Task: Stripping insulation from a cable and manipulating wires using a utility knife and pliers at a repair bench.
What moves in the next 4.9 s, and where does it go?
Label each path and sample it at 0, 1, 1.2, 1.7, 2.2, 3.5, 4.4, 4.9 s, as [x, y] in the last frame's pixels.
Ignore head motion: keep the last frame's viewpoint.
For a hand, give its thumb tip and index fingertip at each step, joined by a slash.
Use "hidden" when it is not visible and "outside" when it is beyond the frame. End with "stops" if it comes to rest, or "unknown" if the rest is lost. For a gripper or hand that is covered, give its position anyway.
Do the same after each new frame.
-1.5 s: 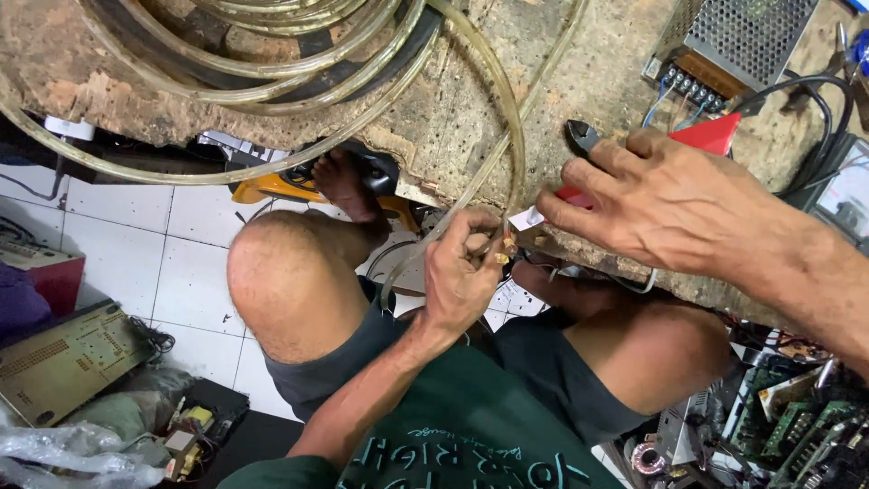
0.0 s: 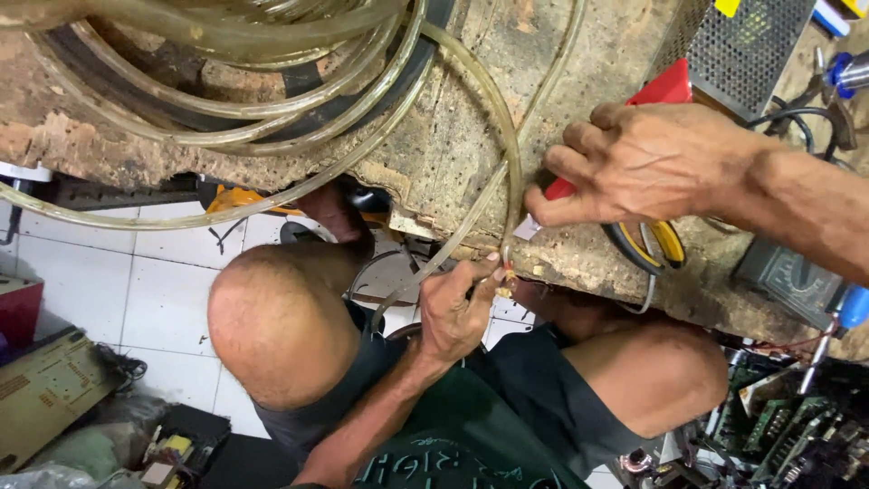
translucent yellowish cable: [508, 238] [508, 252] [527, 247] [506, 277] [520, 284] [565, 221] [582, 236] [592, 227]
left hand: [499, 278]/[495, 273] [498, 277]/[497, 268] [508, 282]/[513, 277] [490, 292]/[485, 268] [457, 278]/[498, 251] [527, 209]/[537, 243] [595, 229]/[596, 180] [582, 249]/[561, 208]
right hand: [591, 155]/[551, 188] [563, 237]/[552, 192] [517, 283]/[509, 263] [591, 212]/[554, 218] [560, 313]/[536, 305] [647, 211]/[605, 201] [638, 218]/[621, 208] [666, 197]/[644, 192]

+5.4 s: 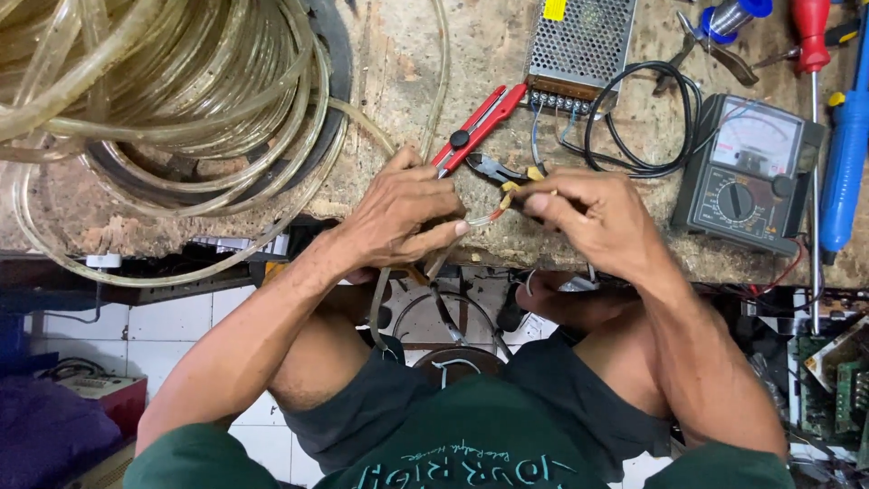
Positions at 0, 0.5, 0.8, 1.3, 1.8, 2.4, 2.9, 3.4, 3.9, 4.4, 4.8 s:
red utility knife: [472, 130] [472, 130] [472, 130] [472, 130] [472, 130] [472, 130] [472, 130] [472, 130] [472, 130] [472, 130] [450, 111]
translucent yellowish cable: [478, 221] [478, 231] [482, 227] [483, 221] [476, 227] [470, 242] [478, 221] [476, 197] [467, 183] [467, 180] [469, 173]
left hand: [463, 230]/[449, 224] [472, 249]/[469, 237] [487, 233]/[488, 225] [478, 224]/[484, 234] [471, 231]/[472, 239] [463, 260]/[462, 248] [479, 226]/[482, 226] [468, 194]/[474, 190] [472, 155]/[471, 158] [468, 160]/[476, 157] [471, 208]/[470, 165]
right hand: [536, 196]/[521, 188] [506, 212]/[496, 211] [497, 213]/[496, 209] [497, 210]/[496, 218] [491, 210]/[494, 220] [498, 212]/[502, 217] [495, 232]/[501, 231] [456, 244]/[469, 241] [460, 237]/[471, 223] [453, 225]/[465, 217] [459, 214]/[463, 205]

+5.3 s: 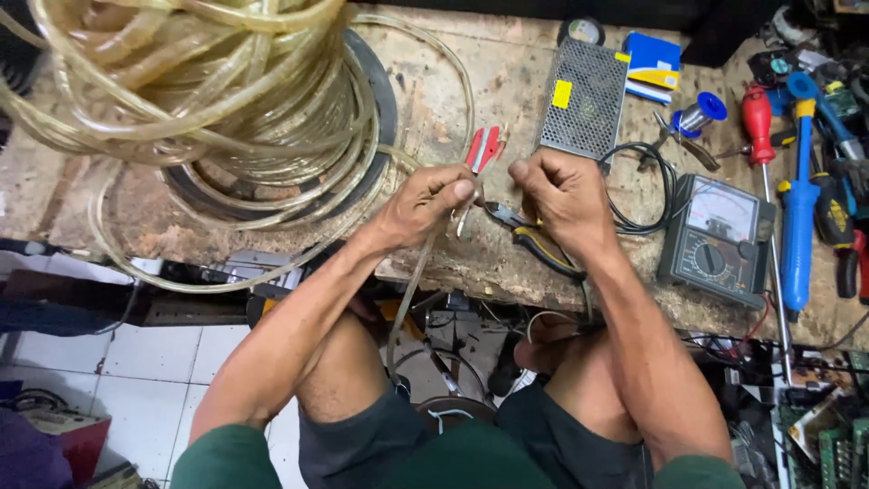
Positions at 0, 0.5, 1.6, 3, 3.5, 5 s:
translucent yellowish cable: [478, 177] [463, 147] [456, 152] [486, 255] [483, 269] [482, 268]
left hand: [472, 190]/[474, 208] [448, 156]/[475, 189] [435, 156]/[460, 192] [483, 274]/[482, 260] [483, 273]/[472, 272] [485, 271]/[475, 271]
right hand: [515, 168]/[514, 183] [488, 120]/[477, 99] [471, 107]/[468, 96] [522, 245]/[515, 244] [530, 247]/[542, 225] [500, 258]/[505, 260]

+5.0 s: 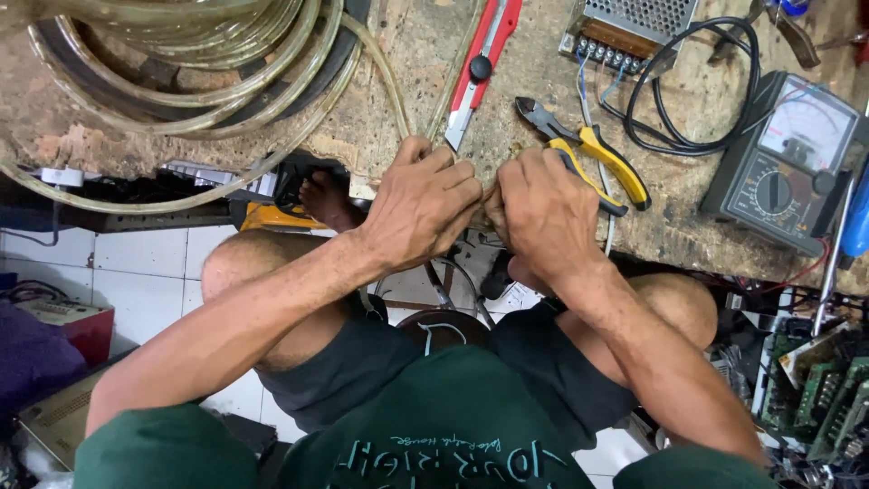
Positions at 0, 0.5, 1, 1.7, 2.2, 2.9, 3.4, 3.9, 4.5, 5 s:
yellow and black cutting pliers: [576, 147] [576, 147] [607, 132] [619, 130] [619, 130] [619, 130] [619, 130] [619, 130] [611, 131] [570, 217]
translucent yellowish cable: [481, 197] [479, 198] [454, 210] [489, 186] [497, 182] [504, 175] [496, 168] [489, 172] [464, 180] [489, 155]
left hand: [484, 202]/[473, 200] [477, 202]/[465, 203] [457, 220]/[446, 217] [481, 197]/[494, 185] [500, 194]/[500, 188] [494, 181]/[493, 196] [489, 164]/[485, 196] [487, 175]/[488, 170] [472, 172]/[475, 160] [493, 168]/[495, 160]
right hand: [506, 183]/[512, 188] [521, 186]/[521, 182] [547, 168]/[549, 179] [557, 172]/[535, 175] [526, 178]/[524, 171] [537, 165]/[530, 165] [520, 178]/[519, 176] [493, 186]/[493, 180] [581, 170]/[630, 162] [540, 237]/[564, 235]

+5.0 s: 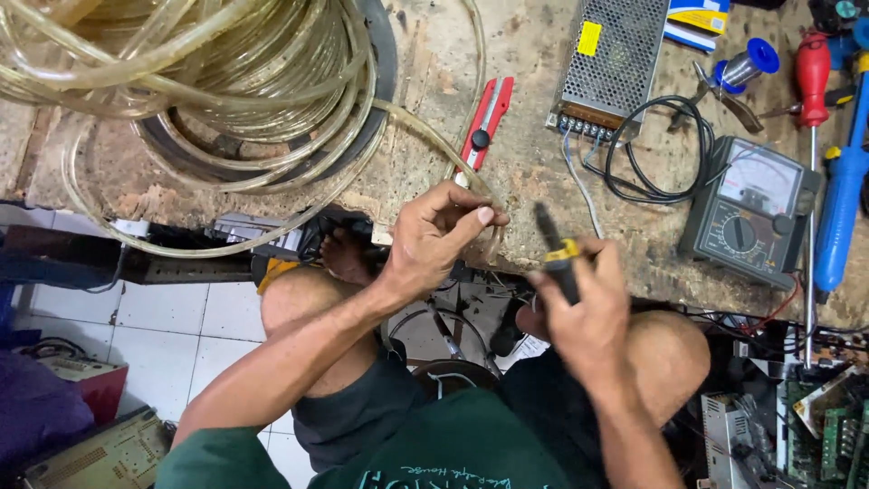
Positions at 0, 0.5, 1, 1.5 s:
yellow and black cutting pliers: [561, 254] [531, 252] [527, 250] [509, 262]
right hand: [537, 273]/[557, 271] [503, 279]/[528, 268] [498, 277]/[526, 266] [487, 284]/[502, 308]

